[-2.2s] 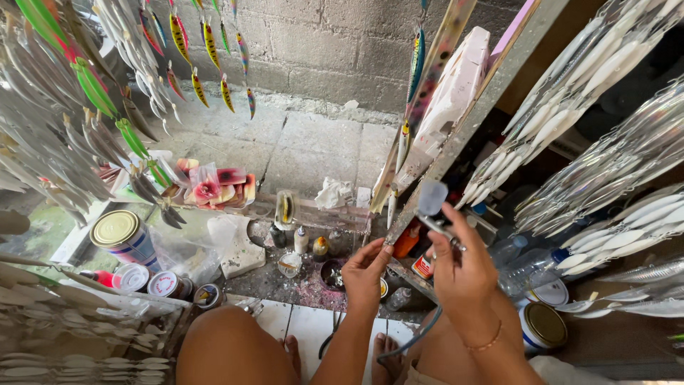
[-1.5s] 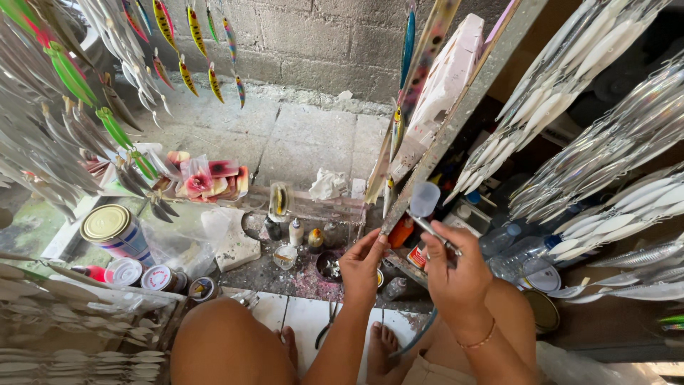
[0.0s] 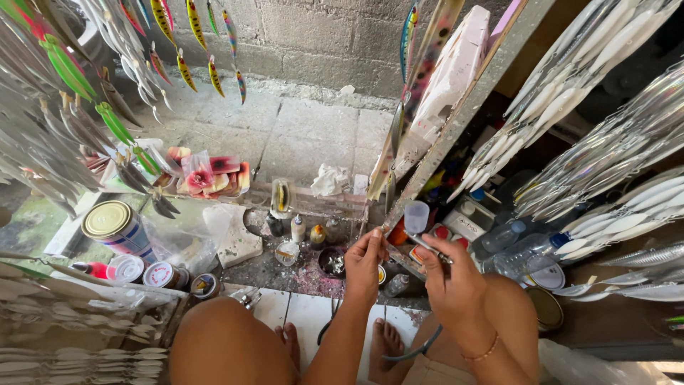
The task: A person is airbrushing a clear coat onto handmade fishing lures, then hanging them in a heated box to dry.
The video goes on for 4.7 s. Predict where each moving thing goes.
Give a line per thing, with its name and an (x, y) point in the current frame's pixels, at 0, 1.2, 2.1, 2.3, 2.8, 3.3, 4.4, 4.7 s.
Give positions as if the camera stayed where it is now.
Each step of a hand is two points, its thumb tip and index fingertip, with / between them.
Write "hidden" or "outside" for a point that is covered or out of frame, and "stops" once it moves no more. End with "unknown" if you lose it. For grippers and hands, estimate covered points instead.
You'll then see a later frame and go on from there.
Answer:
airbrush with translucent cup and hose: (423, 243) (434, 225) (428, 254) (424, 252) (430, 246) (439, 217) (443, 204) (424, 245)
right hand: (422, 244)/(428, 234) (434, 239)/(443, 224) (428, 267)/(434, 253) (426, 261)/(427, 245) (431, 258)/(434, 241) (440, 220)/(446, 212) (440, 207)/(445, 193) (423, 255)/(424, 237)

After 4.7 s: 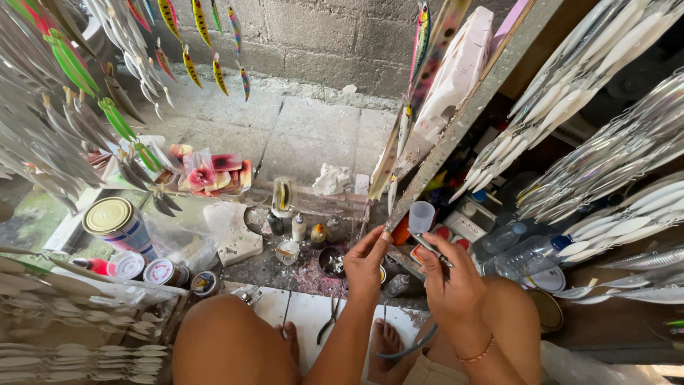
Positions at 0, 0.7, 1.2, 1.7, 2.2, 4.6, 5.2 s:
airbrush with translucent cup and hose: (426, 245) (429, 235) (429, 245) (437, 226) (444, 214) hidden (336, 179)
chain of blue, pink and yellow lures: (406, 123) (407, 123) (405, 123) (401, 123) (402, 121) (378, 123) (380, 79)
black-handled pliers: (328, 321) (328, 321) (328, 321) (328, 321) (328, 321) hidden outside
left hand: (387, 236)/(383, 226) (388, 235)/(385, 226) (390, 237)/(384, 228) (387, 234)/(383, 226) (393, 234)/(384, 226) (310, 293)/(301, 283) (342, 236)/(337, 228)
right hand: (426, 255)/(426, 237) (428, 245)/(436, 232) (431, 254)/(432, 238) (434, 240)/(444, 225) (443, 214)/(445, 202) (339, 299)/(331, 301) (489, 34)/(489, 69)

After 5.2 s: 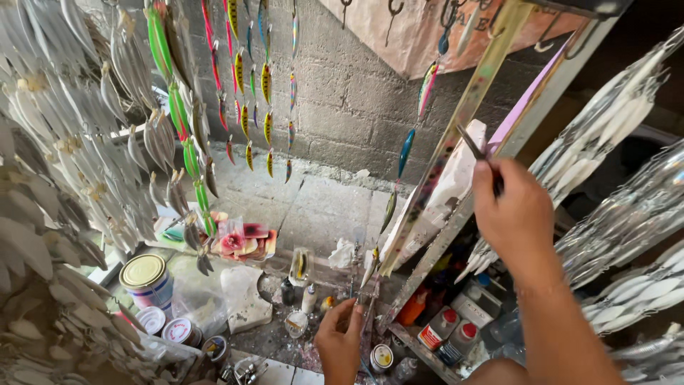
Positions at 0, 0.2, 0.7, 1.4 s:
chain of blue, pink and yellow lures: (398, 182) (407, 177) (409, 177) (412, 172)
black-handled pliers: (478, 153) (478, 77) (467, 64) (480, 62)
left hand: (358, 311)/(355, 303) (368, 313)/(361, 305) (375, 318)/(366, 310) (371, 312)/(367, 304)
right hand: (477, 169)/(479, 190) (480, 87)/(493, 119) (473, 72)/(479, 100) (482, 71)/(497, 103)

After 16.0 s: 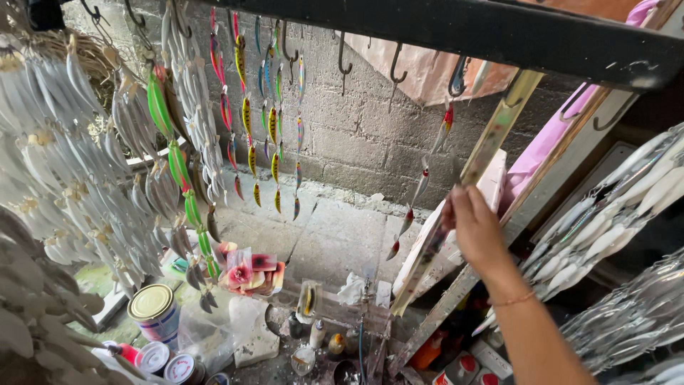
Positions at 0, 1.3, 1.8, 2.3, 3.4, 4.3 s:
airbrush with translucent cup and hose: (366, 290) (366, 290) (366, 290) (366, 290) (366, 290) (400, 255)
black-handled pliers: (457, 189) (398, 275) (401, 297) (402, 297) hidden hidden
chain of red-headed silver lures: (421, 184) (414, 199) (414, 211) (413, 213) (400, 211) (395, 195)
left hand: (377, 357)/(395, 337) (355, 324)/(366, 325) (348, 321)/(361, 320) (345, 326)/(361, 327) (336, 327)/(342, 325) (351, 287)/(347, 284)
right hand: (458, 193)/(444, 208) (396, 282)/(405, 300) (400, 304)/(403, 318) (401, 304)/(406, 320) outside (400, 255)/(394, 255)

